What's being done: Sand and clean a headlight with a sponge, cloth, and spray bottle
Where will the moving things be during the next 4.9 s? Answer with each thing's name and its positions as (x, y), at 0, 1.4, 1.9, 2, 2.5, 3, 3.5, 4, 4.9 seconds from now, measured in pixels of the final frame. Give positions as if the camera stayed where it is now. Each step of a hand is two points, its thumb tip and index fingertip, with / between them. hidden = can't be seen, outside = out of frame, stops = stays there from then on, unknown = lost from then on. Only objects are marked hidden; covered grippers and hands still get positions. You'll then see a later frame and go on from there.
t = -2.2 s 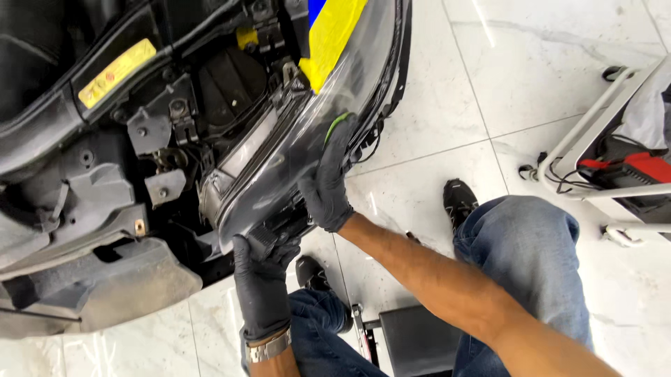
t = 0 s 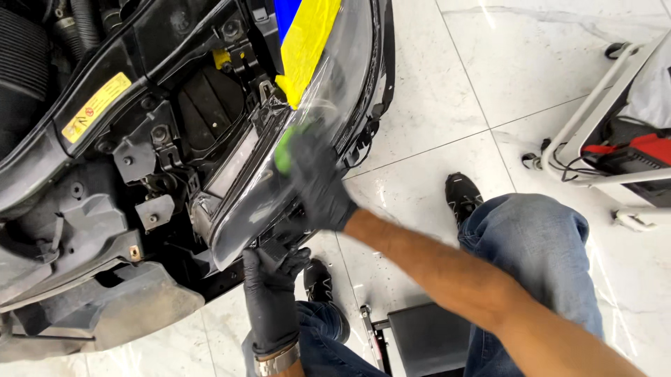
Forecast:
round green sanding pad: (287, 150) (242, 218) (316, 147) (266, 202) (320, 146) (326, 149) (342, 121) (327, 132) (296, 155)
black sanding block: (272, 254) (214, 292) (186, 319) (185, 311) (185, 314) (190, 310) (200, 307) (204, 312) (194, 306)
left hand: (249, 253)/(272, 240) (188, 296)/(212, 265) (161, 320)/(195, 308) (158, 313)/(192, 301) (160, 316)/(186, 311) (163, 311)/(189, 289) (174, 302)/(203, 274) (175, 308)/(204, 278) (171, 306)/(209, 294)
right hand: (289, 169)/(294, 122) (230, 272)/(254, 195) (267, 204)/(297, 172) (244, 243)/(269, 195) (282, 183)/(290, 165) (297, 171)/(336, 137) (318, 143)/(356, 112) (347, 109)/(348, 88) (248, 196)/(295, 157)

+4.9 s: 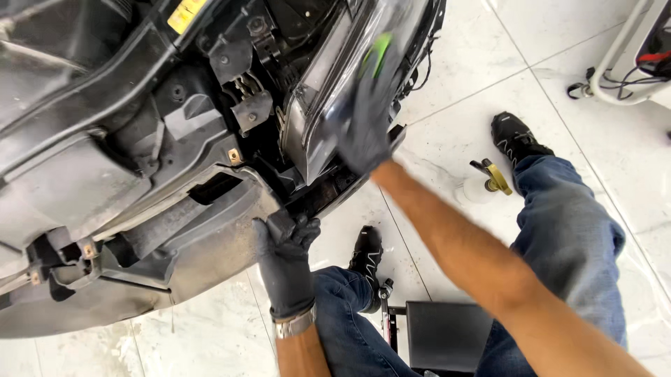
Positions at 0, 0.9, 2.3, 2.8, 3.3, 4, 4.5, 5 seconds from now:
round green sanding pad: (380, 50) (344, 81) (339, 136) (361, 111) (352, 119) (378, 79) (359, 77) (347, 106)
black sanding block: (280, 225) (278, 239) (257, 241) (266, 234) (271, 227) (248, 235) (236, 234) (238, 235)
left hand: (259, 225)/(293, 214) (256, 232)/(279, 230) (232, 239)/(260, 232) (242, 229)/(271, 227) (250, 225)/(277, 221) (224, 230)/(254, 230) (212, 235)/(237, 227) (216, 231)/(246, 229)
right hand: (327, 108)/(381, 49) (292, 141)/(336, 76) (292, 179)/(324, 143) (330, 147)/(342, 126) (329, 148)/(329, 125) (316, 142)/(324, 112) (344, 101)/(372, 68) (311, 147)/(346, 96)

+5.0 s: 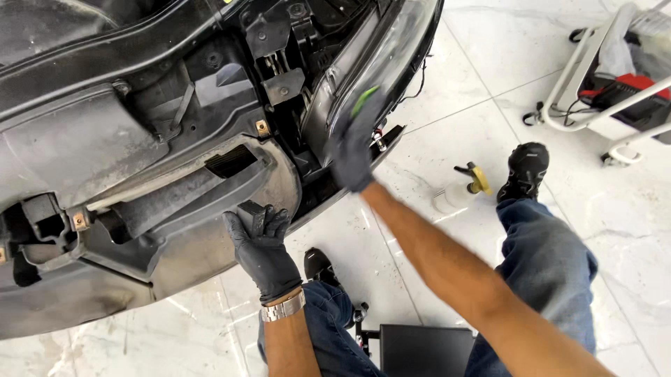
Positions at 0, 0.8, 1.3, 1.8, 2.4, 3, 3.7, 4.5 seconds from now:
round green sanding pad: (364, 101) (393, 66) (393, 55) (379, 79) (406, 63) (394, 71) (394, 76) (340, 136)
black sanding block: (251, 218) (254, 213) (257, 209) (261, 209) (268, 208) (271, 205) (273, 207) (233, 223)
left hand: (227, 212)/(260, 212) (230, 211)/(265, 210) (240, 208)/(254, 198) (241, 207)/(267, 201) (247, 205)/(279, 206) (251, 201)/(275, 198) (254, 200)/(284, 204) (211, 224)/(242, 220)
right hand: (326, 137)/(362, 92) (348, 98)/(378, 63) (354, 93)/(397, 47) (353, 114)/(386, 68) (365, 80)/(395, 56) (366, 90)/(385, 69) (371, 93)/(377, 70) (297, 166)/(344, 126)

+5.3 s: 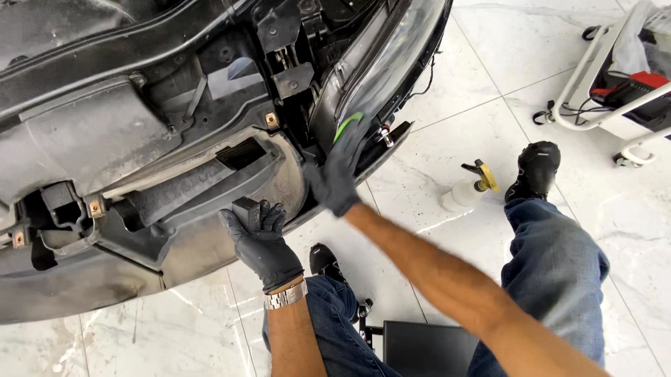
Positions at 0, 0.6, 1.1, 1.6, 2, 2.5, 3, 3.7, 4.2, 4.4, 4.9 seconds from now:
round green sanding pad: (347, 126) (390, 78) (340, 141) (344, 154) (391, 135) (371, 103) (328, 148) (336, 130) (350, 119) (381, 95) (380, 80)
black sanding block: (246, 214) (237, 220) (237, 219) (261, 201) (257, 203) (244, 207) (243, 210) (245, 209) (246, 208) (246, 208) (257, 204)
left hand: (227, 213)/(257, 213) (218, 219)/(248, 217) (217, 221)/(248, 218) (239, 198)/(264, 199) (238, 200)/(265, 202) (222, 200)/(253, 203) (222, 205)/(250, 208) (225, 203)/(255, 208) (225, 202)/(255, 206) (227, 204)/(256, 205) (237, 203)/(256, 199)
right hand: (312, 144)/(355, 108) (354, 97)/(389, 84) (321, 134)/(359, 115) (351, 136)/(356, 120) (400, 127)/(402, 125) (315, 133)/(365, 98) (283, 181)/(332, 134) (316, 128)/(354, 96) (311, 147)/(348, 109) (328, 126)/(373, 95) (343, 120)/(382, 76)

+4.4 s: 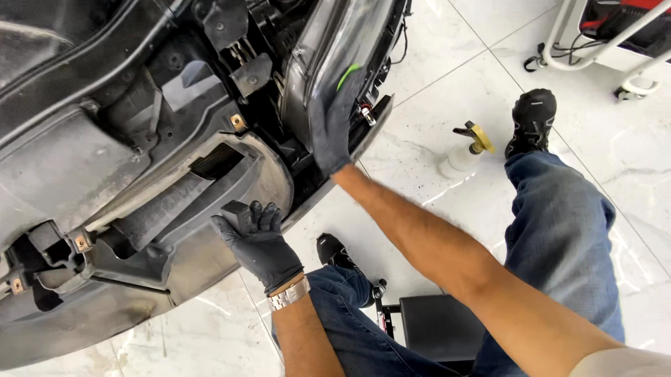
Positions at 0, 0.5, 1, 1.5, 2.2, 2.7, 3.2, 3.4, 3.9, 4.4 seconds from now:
round green sanding pad: (349, 76) (343, 61) (349, 60) (351, 46) (354, 26) (365, 31) (374, 35) (369, 54) (360, 60) (352, 84)
black sanding block: (236, 216) (246, 209) (250, 203) (260, 196) (260, 188) (258, 191) (259, 188) (260, 188) (261, 185) (264, 184)
left hand: (215, 215)/(245, 211) (225, 213)/(243, 205) (234, 207)/(252, 203) (240, 196)/(268, 200) (239, 186)/(267, 191) (238, 188)/(264, 190) (241, 187)/(267, 190) (240, 186)/(268, 188) (241, 182)/(271, 185) (244, 182)/(273, 183)
right hand: (301, 118)/(342, 77) (312, 110)/(345, 56) (320, 88)/(362, 37) (337, 60)/(378, 16) (320, 74)/(362, 7) (333, 73)/(375, 27) (301, 162)/(325, 72) (316, 126)/(347, 66) (305, 126)/(349, 59) (304, 152)/(335, 89)

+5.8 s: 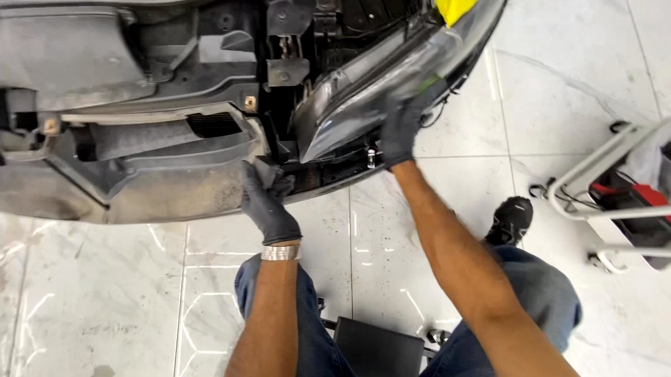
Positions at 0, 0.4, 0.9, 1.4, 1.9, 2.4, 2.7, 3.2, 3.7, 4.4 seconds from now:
round green sanding pad: (430, 85) (392, 86) (384, 93) (446, 61) (464, 49) (477, 43) (468, 45) (500, 11) outside (444, 49)
black sanding block: (266, 173) (285, 178) (278, 193) (281, 189) (284, 183) (286, 177) (292, 174) (303, 172) (303, 172) (296, 174)
left hand: (245, 161)/(264, 169) (266, 170)/(283, 178) (260, 189)/(277, 191) (262, 185)/(281, 186) (265, 180)/(286, 182) (271, 170)/(278, 163) (278, 166)/(276, 155) (289, 166)/(283, 160) (290, 169)/(284, 163) (279, 169)/(286, 160)
right hand: (366, 112)/(416, 80) (357, 117)/(410, 68) (360, 117)/(421, 71) (394, 92)/(445, 53) (429, 69)/(462, 44) (444, 60)/(481, 38) (443, 54)/(490, 29) (468, 32)/(502, 7) outside (415, 82)/(465, 24)

